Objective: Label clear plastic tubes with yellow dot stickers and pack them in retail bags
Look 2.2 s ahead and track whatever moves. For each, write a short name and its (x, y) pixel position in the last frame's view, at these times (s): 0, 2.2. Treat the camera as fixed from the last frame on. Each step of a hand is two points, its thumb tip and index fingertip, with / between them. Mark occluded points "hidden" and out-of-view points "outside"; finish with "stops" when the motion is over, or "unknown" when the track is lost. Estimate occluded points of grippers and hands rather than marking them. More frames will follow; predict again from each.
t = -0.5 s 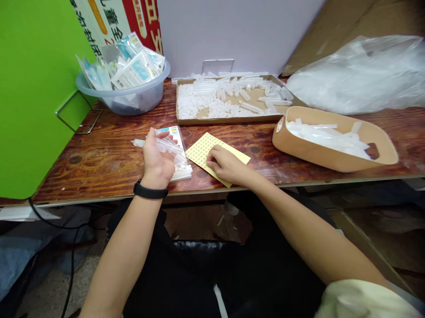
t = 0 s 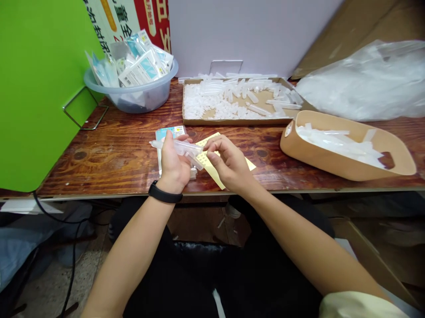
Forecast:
bundle of clear plastic tubes: (179, 149) (169, 144)
left hand: (166, 129)/(182, 137) (157, 117)/(169, 131)
right hand: (207, 152)/(210, 158) (206, 165)/(204, 168)

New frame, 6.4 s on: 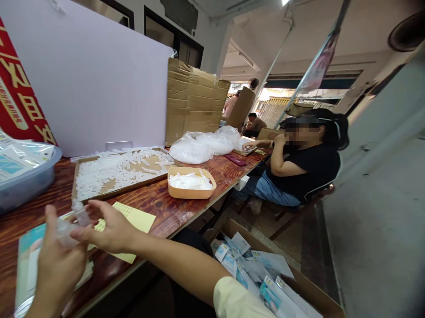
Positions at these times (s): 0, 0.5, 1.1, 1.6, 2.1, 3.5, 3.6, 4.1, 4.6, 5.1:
bundle of clear plastic tubes: (72, 226) (110, 214) (75, 224) (79, 223) (117, 216) (119, 215) (121, 215) (140, 192) (131, 202) (139, 194)
right hand: (64, 242)/(83, 204) (93, 220)/(103, 209) (80, 258)/(81, 210) (83, 254)/(78, 221) (91, 226)/(98, 215) (98, 221)/(106, 213) (101, 220)/(108, 216) (122, 196)/(130, 190) (117, 210)/(126, 206) (122, 192)/(133, 189)

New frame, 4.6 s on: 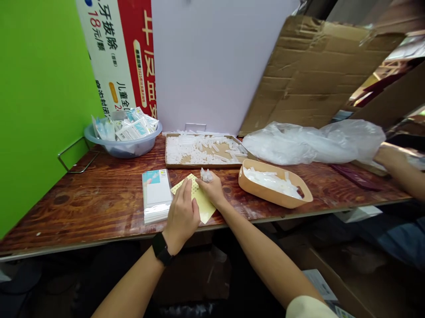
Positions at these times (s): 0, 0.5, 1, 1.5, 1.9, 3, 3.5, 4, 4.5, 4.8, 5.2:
bundle of clear plastic tubes: (207, 177) (216, 173) (147, 156) (150, 161) (149, 164) (156, 164) stops
bundle of clear plastic tubes: hidden hidden hidden hidden hidden hidden hidden (240, 150) (249, 137) (245, 147) (235, 138)
left hand: (193, 199)/(194, 179) (206, 220)/(203, 214) (211, 225)/(210, 209) (220, 227)/(216, 209) (223, 228)/(222, 206) (224, 231)/(226, 219) (217, 221)/(222, 214) (213, 221)/(218, 211) (209, 221)/(216, 212) (208, 219)/(215, 211) (208, 214)/(213, 204)
right hand: (197, 179)/(203, 179) (205, 166)/(211, 167) (145, 166)/(149, 158) (143, 167)/(151, 152) (148, 168)/(142, 157) (222, 150)/(222, 149) (234, 159)/(235, 157) (236, 149)/(235, 147) (244, 140)/(246, 140) (243, 152)/(243, 149) (227, 144)/(228, 144)

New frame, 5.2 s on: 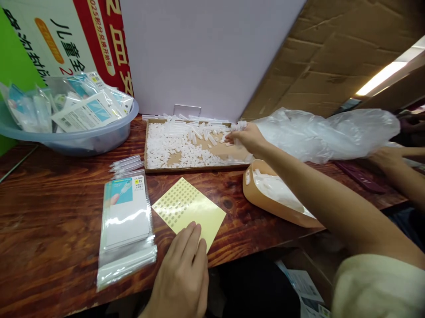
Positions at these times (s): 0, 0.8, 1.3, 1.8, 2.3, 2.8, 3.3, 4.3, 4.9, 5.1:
bundle of clear plastic tubes: (238, 129) (177, 240) (163, 219) (159, 211) (163, 210) stops
left hand: (199, 260)/(208, 241) (187, 247)/(172, 209) (177, 231)/(172, 230) (169, 233)/(166, 230) stops
right hand: (227, 138)/(229, 137) (152, 286)/(156, 249) (195, 159)/(193, 159) (205, 147)/(203, 147) (198, 152)/(194, 154) (202, 153)/(200, 154) (201, 159)/(199, 158) (203, 146)/(200, 145) (204, 152)/(202, 151) (203, 154)/(201, 153)

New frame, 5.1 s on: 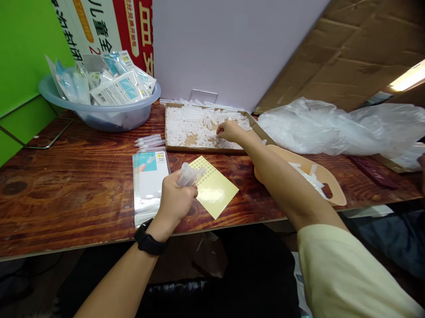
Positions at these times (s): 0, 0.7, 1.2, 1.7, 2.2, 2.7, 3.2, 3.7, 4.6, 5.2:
bundle of clear plastic tubes: (190, 175) (181, 171) (184, 178) (191, 182) (179, 177) (177, 177) (187, 184) (191, 189) (190, 186) (194, 189)
left hand: (194, 192)/(192, 188) (181, 189)/(177, 185) (177, 192)/(177, 192) (183, 194)/(181, 195) (181, 190)/(178, 193) (184, 189)/(173, 191) (189, 200)/(184, 201) (190, 205)/(190, 205) (192, 199)/(187, 204) (190, 212)/(192, 213)
right hand: (218, 138)/(216, 137) (200, 165)/(202, 164) (202, 177)/(201, 179) (201, 183)/(203, 188) (203, 185)/(197, 181) (202, 185)/(199, 181) (206, 182)/(204, 182) (205, 192)/(202, 192) (207, 186)/(197, 183) (214, 184)/(210, 182)

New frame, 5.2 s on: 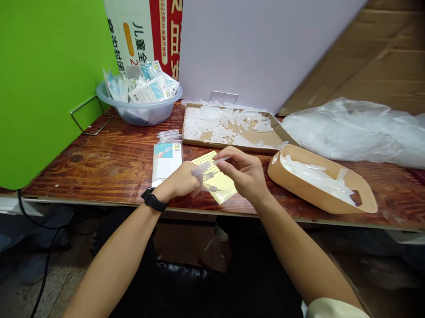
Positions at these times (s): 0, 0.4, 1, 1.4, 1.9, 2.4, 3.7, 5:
bundle of clear plastic tubes: (201, 170) (203, 172) (205, 175) (206, 181) (204, 173) (200, 176) (197, 169) (197, 171)
left hand: (196, 188)/(198, 188) (198, 189)/(197, 190) (197, 183)/(194, 185) (199, 187)/(196, 188) (201, 181)/(197, 185) (197, 185)/(195, 187) (194, 183)/(192, 178) (196, 183)/(192, 179)
right hand: (216, 161)/(214, 162) (218, 164)/(205, 166) (217, 168)/(216, 170) (215, 175)/(214, 176) (219, 173)/(216, 174) (212, 177)/(212, 179) unknown

